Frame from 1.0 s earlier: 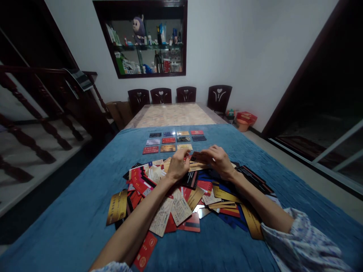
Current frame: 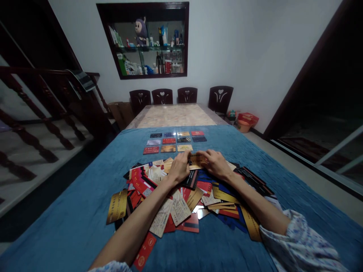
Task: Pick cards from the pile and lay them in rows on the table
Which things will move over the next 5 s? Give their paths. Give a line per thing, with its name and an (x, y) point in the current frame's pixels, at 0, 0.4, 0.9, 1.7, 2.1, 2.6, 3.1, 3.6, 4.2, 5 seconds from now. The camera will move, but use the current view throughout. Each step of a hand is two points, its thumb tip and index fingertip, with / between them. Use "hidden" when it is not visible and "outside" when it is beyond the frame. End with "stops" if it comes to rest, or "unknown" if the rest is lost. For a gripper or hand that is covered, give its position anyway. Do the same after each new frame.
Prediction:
gold card with dark print: (196, 159) (195, 159) (196, 157) (191, 151) (187, 144) (186, 135) (185, 131) stops
left hand: (185, 164)/(192, 156) (186, 165)/(191, 154) (186, 164)/(191, 154) (183, 158)/(185, 153) (181, 153)/(182, 148) (180, 143)/(180, 140) (178, 139)/(179, 137) stops

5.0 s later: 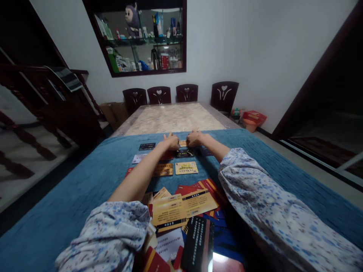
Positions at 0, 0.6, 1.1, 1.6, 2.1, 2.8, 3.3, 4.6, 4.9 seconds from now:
cream printed card: (247, 197) (247, 197) (247, 197) (247, 197) (247, 197) (249, 198) (251, 197) (252, 192) (250, 188)
left hand: (176, 148)/(177, 148) (177, 144)/(179, 142) (184, 147)/(186, 150) (198, 163)/(201, 166) (228, 190)/(232, 190) (236, 205)/(243, 204) (244, 204)/(243, 204) (236, 197)/(243, 198) (233, 192)/(242, 188)
right hand: (190, 145)/(189, 145) (195, 143)/(189, 138) (211, 144)/(208, 145) (232, 162)/(230, 164) (251, 187)/(247, 187) (255, 214)/(258, 206) (261, 209)/(259, 205) (270, 198)/(257, 193) (271, 196)/(255, 184)

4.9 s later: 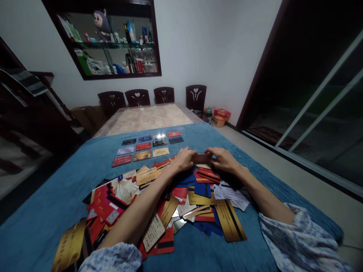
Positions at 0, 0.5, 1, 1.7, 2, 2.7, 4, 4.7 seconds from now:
cream printed card: (202, 159) (201, 157) (200, 157) (199, 156) (198, 156) (196, 155) (187, 154) (165, 148)
left hand: (190, 161)/(196, 159) (189, 158)/(194, 153) (189, 159)/(193, 153) (189, 158)/(192, 153) (189, 160)/(193, 154) (188, 160)/(189, 153) (180, 160)/(182, 153) (161, 155)/(162, 147)
right hand: (211, 159)/(204, 155) (209, 157)/(204, 153) (207, 157)/(205, 152) (209, 158)/(202, 152) (207, 158)/(202, 149) (205, 159)/(200, 150) (196, 158)/(193, 150) (176, 153)/(172, 146)

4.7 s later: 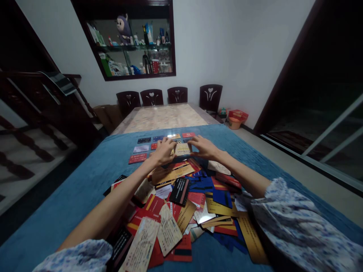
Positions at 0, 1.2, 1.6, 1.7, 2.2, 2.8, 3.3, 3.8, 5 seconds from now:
cream printed card: (182, 149) (175, 153) stops
left hand: (176, 155)/(177, 147) (168, 158)/(169, 158) (168, 158)/(169, 158) (167, 158)/(169, 158) (169, 156)/(173, 155) (169, 158)/(173, 157) (182, 159)/(186, 157) (217, 179)/(221, 178) (223, 186)/(218, 185)
right hand: (191, 154)/(187, 146) (184, 157)/(183, 154) (183, 155)/(182, 153) (183, 154)/(182, 153) (183, 154)/(182, 153) (204, 153)/(199, 153) (227, 164)/(224, 166) (229, 178)/(230, 181) (225, 190)/(223, 182)

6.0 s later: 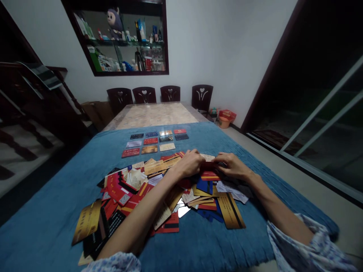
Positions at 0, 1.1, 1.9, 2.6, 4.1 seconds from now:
red card with stripe: (209, 165) (206, 159) (207, 157) (205, 156) (142, 152)
left hand: (198, 164)/(202, 169) (193, 159)/(200, 157) (193, 160)/(200, 153) (194, 158)/(196, 153) (132, 160)/(140, 150)
right hand: (215, 166)/(211, 167) (214, 164)/(208, 155) (214, 162)/(208, 152) (210, 162)/(207, 151) (149, 158)/(149, 152)

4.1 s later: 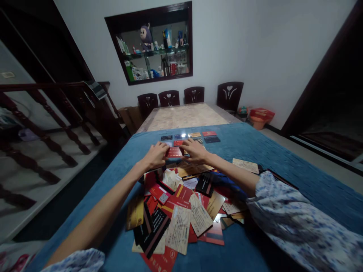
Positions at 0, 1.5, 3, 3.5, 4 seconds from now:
red card with stripe: (175, 152) (164, 154) stops
left hand: (166, 159)/(172, 150) (157, 158)/(161, 153) (157, 157)/(158, 152) (156, 157)/(157, 155) (172, 159)/(174, 155)
right hand: (182, 158)/(181, 152) (171, 157)/(170, 153) (173, 151)/(172, 147) (202, 143)/(200, 142) (220, 157)/(215, 155)

